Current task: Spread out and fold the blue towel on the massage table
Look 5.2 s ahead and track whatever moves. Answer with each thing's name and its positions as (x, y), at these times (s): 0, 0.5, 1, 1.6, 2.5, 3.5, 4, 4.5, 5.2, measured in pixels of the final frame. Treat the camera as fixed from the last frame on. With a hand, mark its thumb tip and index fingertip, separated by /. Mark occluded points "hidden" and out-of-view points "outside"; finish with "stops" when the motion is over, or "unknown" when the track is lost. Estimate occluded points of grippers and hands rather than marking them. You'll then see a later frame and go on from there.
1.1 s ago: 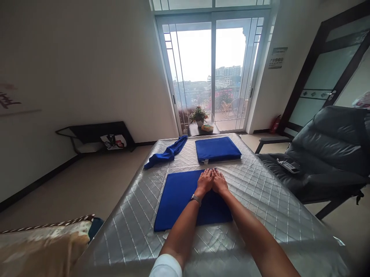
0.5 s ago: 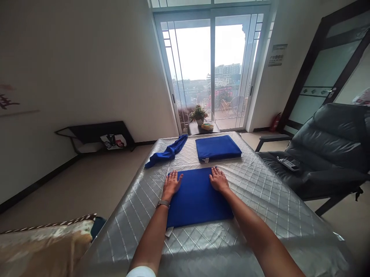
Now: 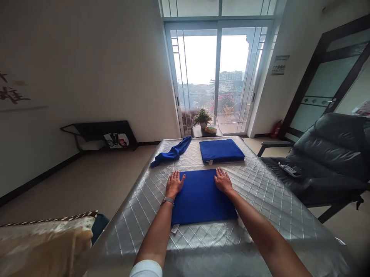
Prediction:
left hand: (184, 176)/(178, 171) (182, 175)/(177, 171) (219, 182)/(216, 175) (183, 187)/(177, 181) (219, 192)/(214, 183) (184, 202)/(178, 191) (221, 212)/(217, 197) (197, 215)/(191, 201) (186, 218)/(176, 204)
right hand: (215, 177)/(216, 170) (214, 182)/(216, 175) (217, 184)/(216, 175) (215, 182)/(217, 174) (218, 193)/(219, 184) (220, 202)/(221, 191) (222, 211)/(223, 198) (222, 210)/(223, 198) (221, 204)/(222, 193)

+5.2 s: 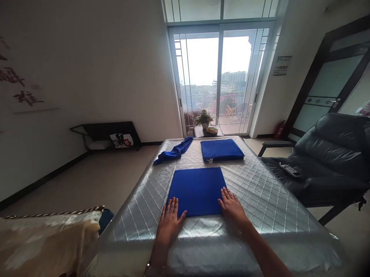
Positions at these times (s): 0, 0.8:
left hand: (186, 211)/(177, 199) (222, 201)/(218, 190)

